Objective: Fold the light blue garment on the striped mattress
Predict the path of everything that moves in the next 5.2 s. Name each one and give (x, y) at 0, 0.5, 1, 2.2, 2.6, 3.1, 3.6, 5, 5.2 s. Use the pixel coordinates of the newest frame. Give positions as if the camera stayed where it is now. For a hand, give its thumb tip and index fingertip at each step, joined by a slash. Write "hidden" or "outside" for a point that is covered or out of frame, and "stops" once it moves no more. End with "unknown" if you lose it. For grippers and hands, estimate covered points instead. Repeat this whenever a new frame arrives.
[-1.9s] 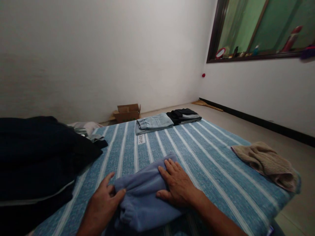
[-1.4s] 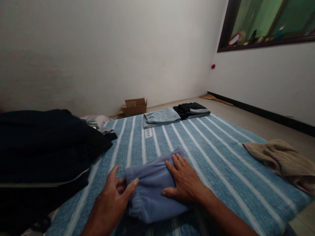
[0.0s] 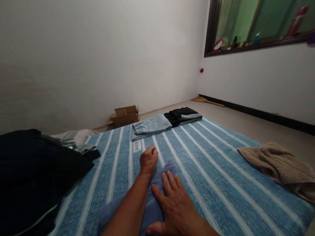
light blue fleece garment: (150, 210) (151, 208) (150, 205) (156, 200) (155, 198) (155, 198) (156, 200) (157, 203) (158, 203)
left hand: (157, 148)/(160, 150) (174, 165)/(169, 168) (173, 168)/(163, 173) (169, 176)/(166, 172) (168, 176)/(162, 171) (168, 174)/(165, 170) (169, 175)/(165, 170) (173, 180)/(168, 176) (173, 180)/(168, 177)
right hand: (145, 235)/(153, 184) outside/(154, 186) outside/(154, 187) (173, 166)/(168, 166) (172, 163)/(171, 164) (170, 162)/(170, 162) (171, 165)/(166, 162) (173, 171)/(169, 171) (173, 170)/(170, 171)

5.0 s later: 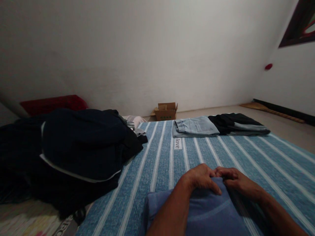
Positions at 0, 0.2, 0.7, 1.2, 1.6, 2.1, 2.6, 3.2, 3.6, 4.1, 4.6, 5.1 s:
left hand: (225, 199)/(215, 189) (224, 199)/(214, 190) (223, 197)/(216, 189) (223, 196)/(216, 189) (223, 197)/(214, 191) (224, 198)/(218, 191) (223, 198)/(219, 191) (223, 196)/(220, 189) (222, 197)/(214, 190) (221, 197)/(220, 189) (221, 198)/(221, 189) (221, 197)/(221, 186)
right hand: (224, 186)/(217, 184) (223, 185)/(218, 184) (223, 185)/(217, 188) (224, 184)/(222, 187) (223, 184)/(219, 186) (224, 183)/(218, 185) (220, 179)/(214, 180) (216, 175)/(213, 177) (215, 173)/(213, 176) (214, 176)/(228, 197) (212, 179)/(221, 188) (211, 178)/(220, 187)

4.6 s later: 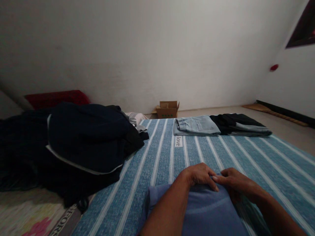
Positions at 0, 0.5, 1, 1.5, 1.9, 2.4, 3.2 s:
light blue fleece garment: (199, 210) (199, 210) (198, 211) (197, 211) (195, 212) (195, 214) (189, 216)
left hand: (219, 194)/(220, 186) (220, 194)/(220, 184) (219, 194)/(215, 183) (218, 192)/(214, 179) (217, 194)/(212, 177) (216, 192)/(208, 181) (212, 177)/(208, 176)
right hand: (211, 176)/(219, 186) (210, 176)/(219, 184) (211, 178)/(219, 184) (210, 177)/(219, 183) (212, 177)/(219, 181) (214, 174)/(222, 180) (194, 207)/(206, 180)

